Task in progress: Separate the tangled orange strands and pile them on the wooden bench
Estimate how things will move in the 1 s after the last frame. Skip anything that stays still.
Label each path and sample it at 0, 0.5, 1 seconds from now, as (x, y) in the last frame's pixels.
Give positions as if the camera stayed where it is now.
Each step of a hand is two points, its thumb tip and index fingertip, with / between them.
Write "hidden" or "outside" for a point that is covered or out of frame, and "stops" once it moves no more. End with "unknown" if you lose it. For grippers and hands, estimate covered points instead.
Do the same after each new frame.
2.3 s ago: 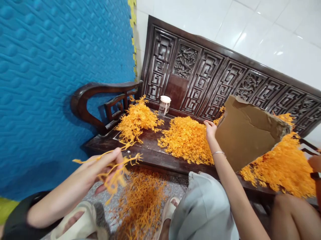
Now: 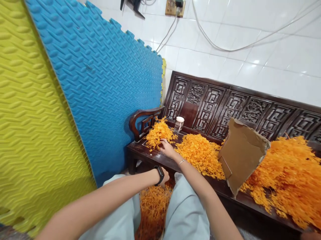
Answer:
left hand: (167, 185)/(167, 181) (173, 183)/(172, 180) (164, 171)/(164, 165)
right hand: (161, 148)/(158, 142) (158, 138)/(154, 134) unknown

